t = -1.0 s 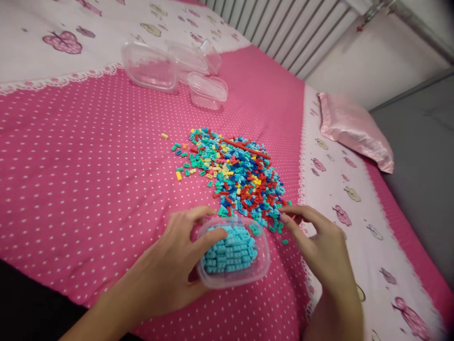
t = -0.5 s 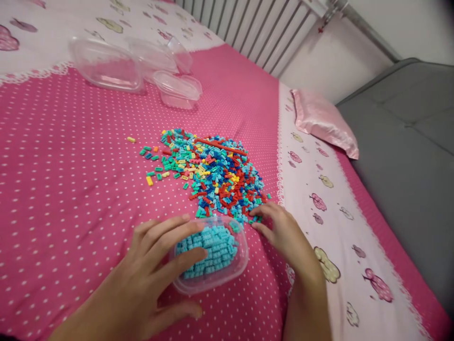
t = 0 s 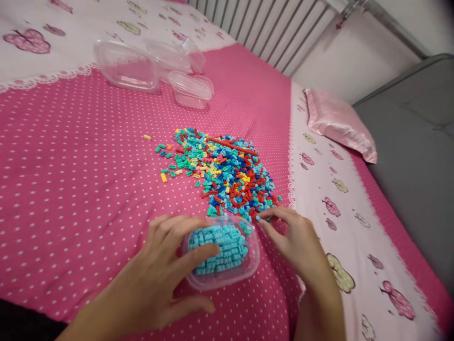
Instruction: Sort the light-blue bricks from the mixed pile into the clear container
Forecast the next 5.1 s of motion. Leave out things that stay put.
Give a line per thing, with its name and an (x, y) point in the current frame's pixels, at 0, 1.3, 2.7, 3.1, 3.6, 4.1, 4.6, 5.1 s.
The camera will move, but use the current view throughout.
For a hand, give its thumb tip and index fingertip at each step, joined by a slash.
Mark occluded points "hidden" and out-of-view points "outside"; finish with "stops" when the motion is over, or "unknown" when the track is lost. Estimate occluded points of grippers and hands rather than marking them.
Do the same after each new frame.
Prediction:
light-blue brick: (258, 219) (219, 252) (220, 249) (220, 248) hidden hidden hidden hidden
light-blue brick: hidden hidden hidden hidden hidden hidden (260, 228) (225, 246)
left hand: (212, 295)/(217, 251) (219, 305)/(219, 242) (217, 312)/(212, 246) (218, 313)/(212, 247) (218, 309)/(211, 247) (212, 300)/(216, 259) (214, 302)/(214, 253) (221, 312)/(216, 251)
right hand: (261, 219)/(257, 220) (226, 256)/(222, 262) (231, 246)/(228, 250) (226, 249)/(224, 257) (233, 246)/(233, 248) (256, 227)/(250, 221) (263, 229)/(261, 230) (230, 246)/(225, 245)

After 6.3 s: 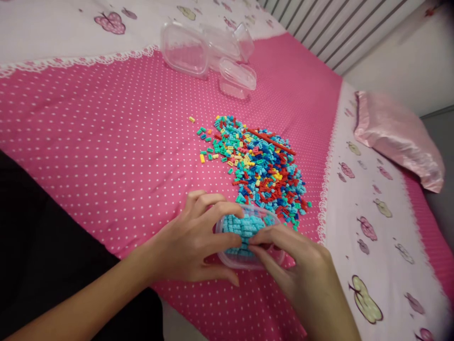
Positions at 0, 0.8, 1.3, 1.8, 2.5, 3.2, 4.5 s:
left hand: (245, 285)/(243, 242) (244, 282)/(239, 243) (241, 280)/(241, 242) (239, 281)/(241, 242) (234, 248)/(242, 212) (228, 239)/(240, 214) (253, 206)/(256, 214)
right hand: (255, 246)/(251, 250) (253, 240)/(250, 245) (250, 242)/(247, 246) (260, 230)/(254, 231) (302, 204)/(296, 198) (289, 204)/(288, 202) (269, 218)/(271, 214)

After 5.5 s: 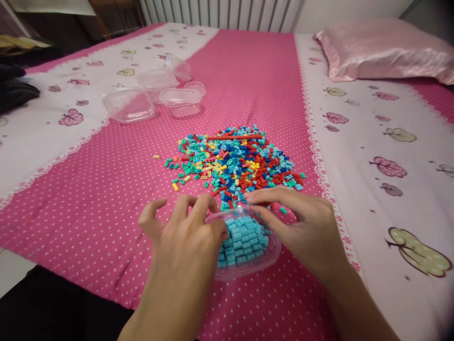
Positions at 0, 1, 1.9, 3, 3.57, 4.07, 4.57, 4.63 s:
left hand: (213, 226)/(224, 239) (215, 227)/(225, 237) (204, 243)/(222, 250) (205, 241)/(227, 244) (207, 237)/(229, 240) (228, 232)/(237, 240) (227, 230)/(239, 243) (225, 229)/(237, 244)
right hand: (255, 204)/(248, 205) (236, 228)/(237, 224) (252, 207)/(241, 200) (268, 208)/(254, 221) (265, 220)/(243, 239) (280, 204)/(259, 217) stops

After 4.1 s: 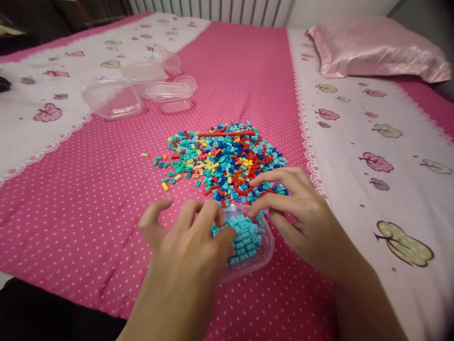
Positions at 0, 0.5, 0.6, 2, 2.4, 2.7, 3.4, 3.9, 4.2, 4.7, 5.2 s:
light-blue brick: hidden hidden hidden hidden (283, 176) (284, 181) (236, 224) hidden hidden hidden hidden
right hand: (272, 203)/(251, 218) (270, 202)/(249, 216) (269, 202)/(249, 215) (299, 180)/(282, 174) (291, 184)/(282, 179) (289, 182)/(284, 179) (241, 231)/(237, 210) (245, 226)/(240, 213) (251, 216)/(242, 211) (251, 214)/(242, 212) (255, 212)/(247, 210)

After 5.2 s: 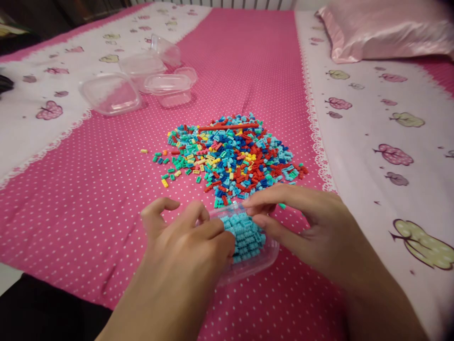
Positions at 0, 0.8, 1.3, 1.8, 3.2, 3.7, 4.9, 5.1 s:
light-blue brick: hidden hidden (286, 183) (242, 229) (230, 241) hidden hidden hidden
left hand: (221, 234)/(225, 253) (199, 228)/(207, 224) (198, 227)/(209, 223) (224, 225)/(235, 224) (217, 227)/(224, 244) (213, 229)/(223, 242) (227, 230)/(232, 221) (232, 231)/(237, 228)
right hand: (257, 211)/(248, 208) (301, 181)/(292, 177) (291, 186)/(286, 183) (241, 232)/(249, 227) (234, 239)/(236, 245) (240, 232)/(246, 245) (241, 228)/(244, 238) (236, 235)/(245, 244)

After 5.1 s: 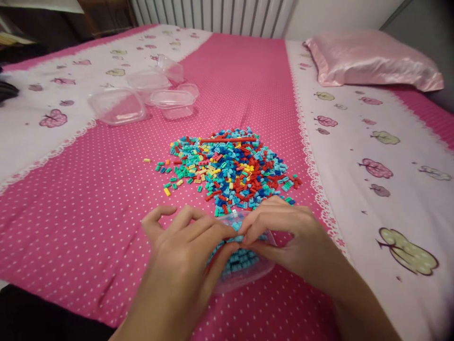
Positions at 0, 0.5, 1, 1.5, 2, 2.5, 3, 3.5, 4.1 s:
light-blue brick: (239, 239) (239, 257) (240, 262) hidden hidden hidden hidden hidden hidden
light-blue brick: hidden hidden hidden hidden hidden hidden hidden (273, 175) (261, 228)
left hand: (235, 238)/(240, 235) (238, 256)/(234, 260) (235, 251)/(231, 265) (228, 251)/(229, 263) (223, 252)/(228, 262) (223, 249)/(226, 259) (209, 247)/(219, 244) (173, 223)/(189, 216) (221, 233)/(234, 229)
right hand: (239, 241)/(248, 250) (242, 259)/(245, 260) (249, 255)/(253, 260) (248, 239)/(256, 245) (250, 237)/(257, 248) (263, 223)/(265, 230) (275, 175)/(267, 167) (273, 176)/(272, 174) (255, 227)/(268, 219)

